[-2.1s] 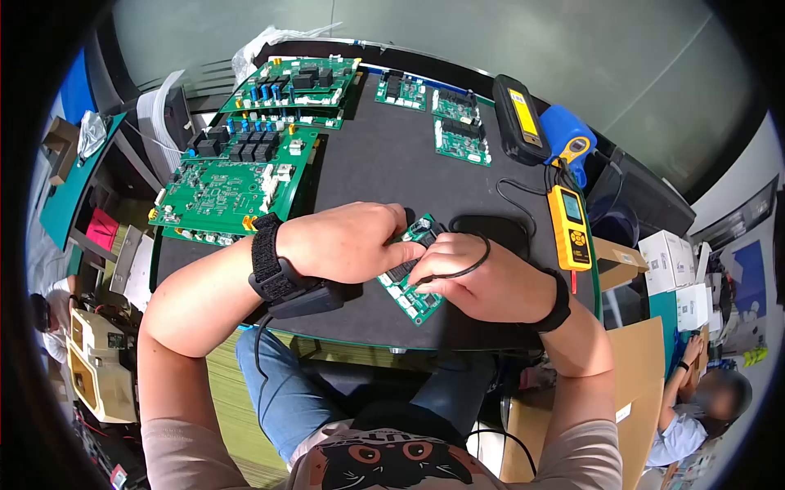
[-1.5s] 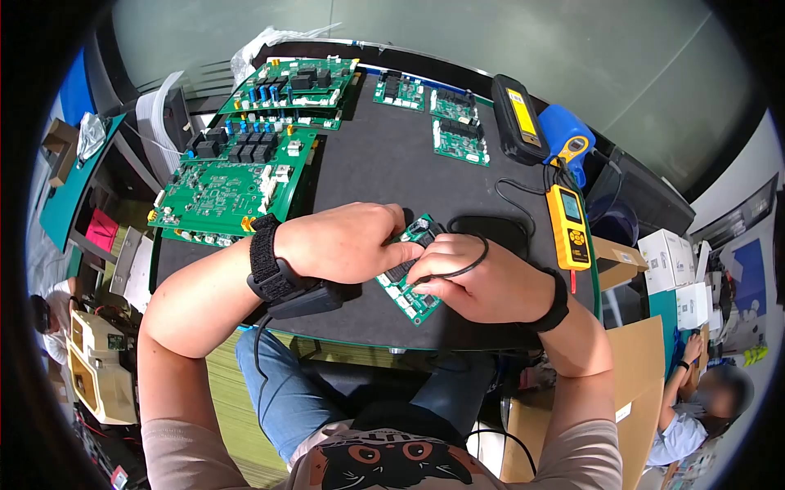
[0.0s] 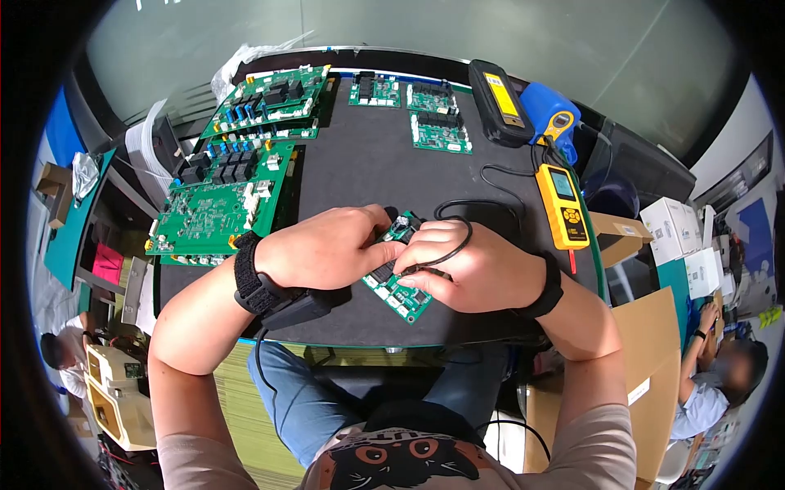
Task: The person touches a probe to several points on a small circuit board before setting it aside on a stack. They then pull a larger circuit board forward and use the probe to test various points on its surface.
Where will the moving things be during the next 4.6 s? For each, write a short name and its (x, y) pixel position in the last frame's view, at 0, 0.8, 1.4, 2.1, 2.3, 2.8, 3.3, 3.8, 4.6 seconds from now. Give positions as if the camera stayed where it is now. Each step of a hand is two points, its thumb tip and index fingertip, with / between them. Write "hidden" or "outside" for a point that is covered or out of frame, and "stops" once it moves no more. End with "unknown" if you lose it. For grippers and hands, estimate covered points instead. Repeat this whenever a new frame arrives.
small green circuit board: (402, 269) (400, 277) (399, 288) (400, 286) (400, 284) stops
black test probe with looped cable: (412, 269) (414, 273) (414, 276) (416, 273) (416, 270) (418, 276) (418, 272) (416, 279) (438, 224)
black lead with metal plug tip: hidden (406, 230) (397, 239) (396, 240) (394, 240) (392, 239) (394, 239) (391, 240) (379, 226)
left hand: (396, 252)/(381, 234) (398, 258)/(387, 215) (396, 254)/(393, 232) (386, 254)/(385, 234) (381, 254)/(376, 237) (380, 252)/(374, 236) (379, 251)/(374, 232) (380, 250)/(373, 238) (410, 242)/(411, 237)
right hand: (416, 285)/(414, 276) (416, 290)/(413, 276) (411, 293)/(418, 283) (411, 285)/(431, 280) (410, 281)/(432, 277) (422, 289)/(418, 285) (414, 288)/(433, 279) (408, 294)/(425, 281) (412, 234)/(444, 248)

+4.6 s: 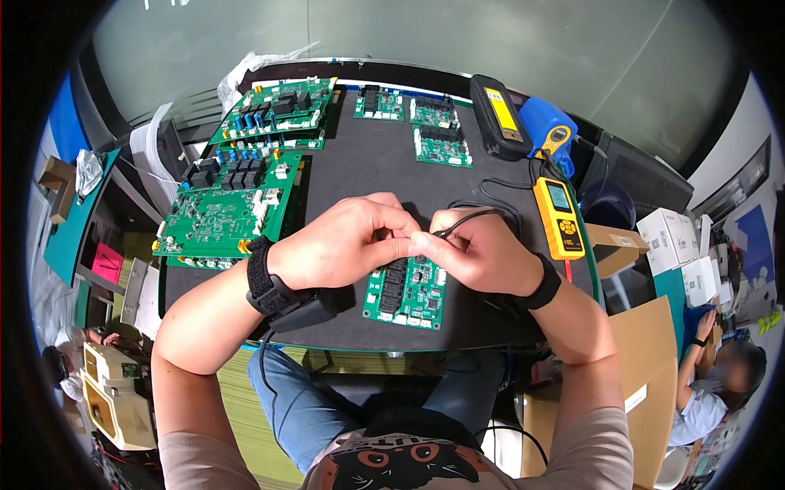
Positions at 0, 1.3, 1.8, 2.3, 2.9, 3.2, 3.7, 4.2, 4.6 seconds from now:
black test probe with looped cable: (439, 234) (432, 253) (427, 275) (425, 279) (421, 276) (422, 275) (425, 275) (423, 286) (420, 285)
black lead with metal plug tip: (384, 235) (393, 249) (400, 246) stops
left hand: (413, 250)/(413, 246) (402, 262)/(409, 251) (393, 244)/(402, 238) (390, 247)/(397, 243) stops
right hand: (415, 243)/(445, 257) (420, 266)/(428, 263) (420, 289)/(435, 284) (423, 292)/(431, 285) (419, 290)/(426, 280) (421, 291)/(424, 283) (419, 289)/(436, 282) (419, 303)/(439, 292) (421, 299)/(434, 292)

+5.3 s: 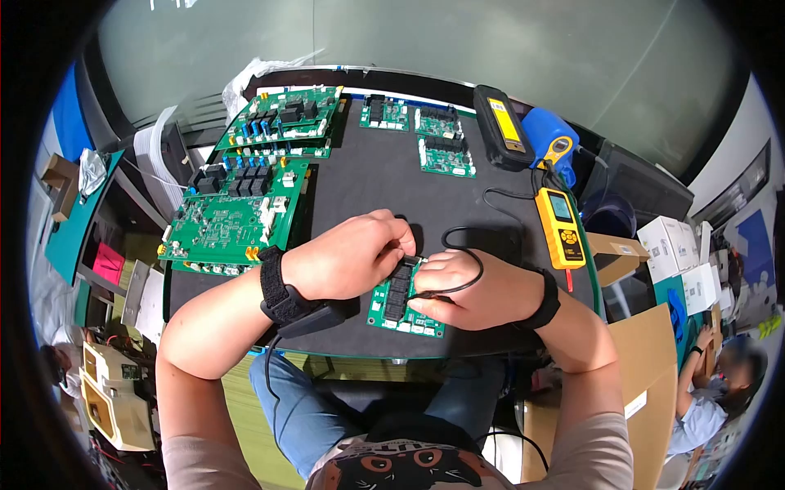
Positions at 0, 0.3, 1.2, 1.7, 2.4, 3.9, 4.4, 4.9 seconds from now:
black test probe with looped cable: (428, 295) (430, 298) (435, 259) (438, 262) (435, 273) (430, 303) stops
black lead with metal plug tip: (407, 257) (407, 257) (391, 254) (391, 254) (397, 259) stops
left hand: (398, 255)/(404, 250) (397, 256)/(404, 251) (413, 272)/(413, 263) (411, 274)/(415, 262) (398, 271)/(414, 260) (397, 257)/(396, 245) (402, 270)/(379, 254) (402, 269)/(392, 251)
right hand: (420, 308)/(441, 300) (422, 309)/(433, 299) (424, 276)/(438, 270) (425, 276)/(446, 272) (425, 283)/(448, 281) (428, 313)/(439, 304) stops

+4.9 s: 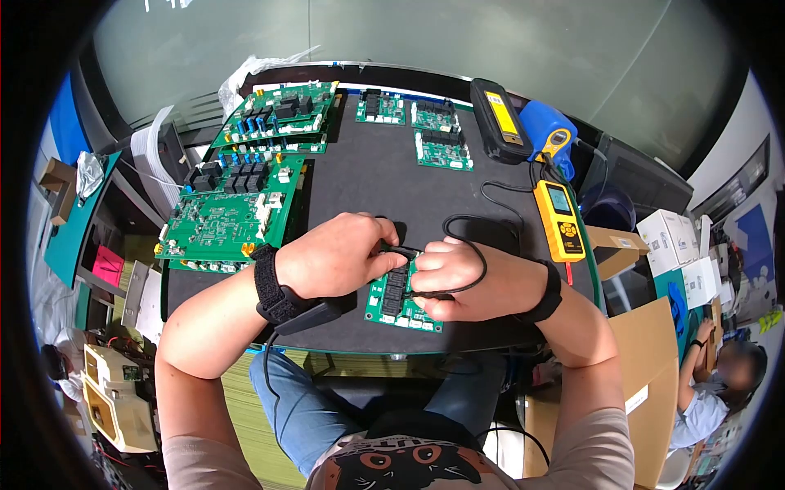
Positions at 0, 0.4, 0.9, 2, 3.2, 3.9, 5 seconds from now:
black test probe with looped cable: (428, 295) (426, 295) (419, 292) (424, 287) (430, 291) (429, 281) (425, 275)
left hand: (400, 264)/(389, 245) (396, 259)/(389, 249) (395, 252)/(387, 244) (398, 249)/(387, 241) (401, 249)/(390, 237) (398, 245)/(388, 236) (395, 244)/(387, 235)
right hand: (428, 307)/(441, 297) (423, 312)/(437, 293) (423, 316)/(437, 291) (419, 310)/(438, 285) (424, 306)/(432, 292) (421, 294)/(437, 279) (421, 291)/(430, 278)

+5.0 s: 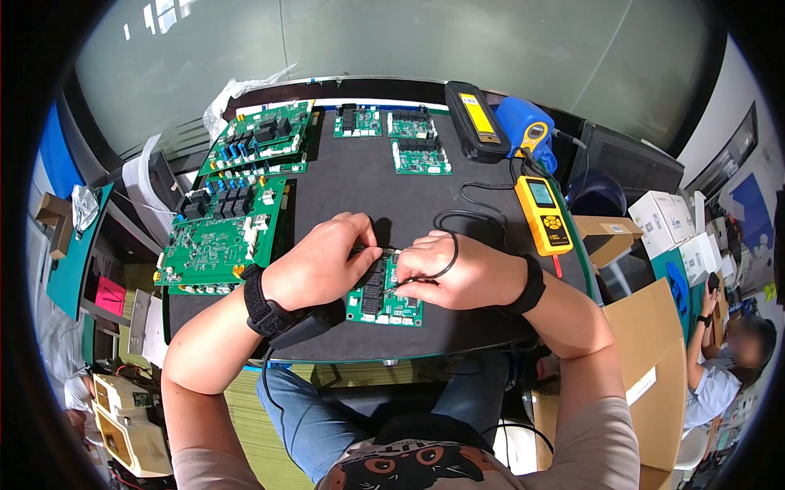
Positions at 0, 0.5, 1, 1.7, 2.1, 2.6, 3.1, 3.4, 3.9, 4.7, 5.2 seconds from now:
small green circuit board: (385, 288) (386, 287) (386, 286) (389, 288) (389, 290) (390, 289) (386, 282) (386, 278) (387, 273) stops
black test probe with looped cable: (407, 282) (407, 298) (401, 298) (403, 298) (403, 298) (414, 298) (405, 290) (404, 286) (403, 282) (412, 272) (408, 280)
black lead with metal plug tip: (372, 249) (372, 249) (372, 249) (375, 251) (376, 251) (379, 252) (372, 244) (370, 241) (369, 234) stops
left hand: (375, 254)/(368, 246) (376, 254)/(368, 246) (376, 254)/(368, 246) (378, 256)/(371, 249) (379, 257)/(373, 249) (379, 256)/(373, 250) (374, 250)/(369, 243) (371, 247)/(367, 240) (369, 244)/(371, 232) stops
right hand: (404, 297)/(412, 284) (399, 308)/(416, 293) (400, 310)/(420, 300) (404, 307)/(419, 300) (403, 309)/(420, 301) (402, 310)/(422, 299) (407, 312)/(423, 288) (405, 315)/(421, 284) (408, 309)/(422, 282) (405, 283)/(427, 281) (404, 284)/(423, 283)

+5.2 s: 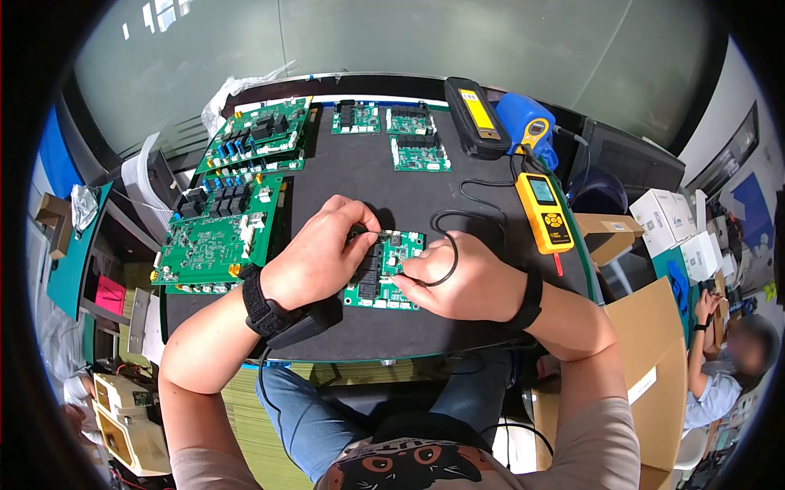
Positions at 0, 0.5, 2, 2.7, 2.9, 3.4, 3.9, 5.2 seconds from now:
black lead with metal plug tip: (365, 230) (367, 231) (374, 239) (375, 242) (375, 242) (378, 242) (371, 237) (373, 237)
left hand: (370, 239)/(371, 228) (373, 240)/(373, 228) (382, 249)/(374, 231) (381, 254)/(374, 236) (380, 255)/(374, 235) (389, 256)/(380, 236) (387, 248)/(380, 232) (385, 245)/(376, 231)
right hand: (402, 283)/(422, 282) (404, 283)/(423, 282) (399, 289)/(434, 294) (398, 294)/(432, 297) (398, 294)/(432, 296) (400, 292)/(431, 297) (397, 286)/(437, 285) (397, 295)/(407, 282)

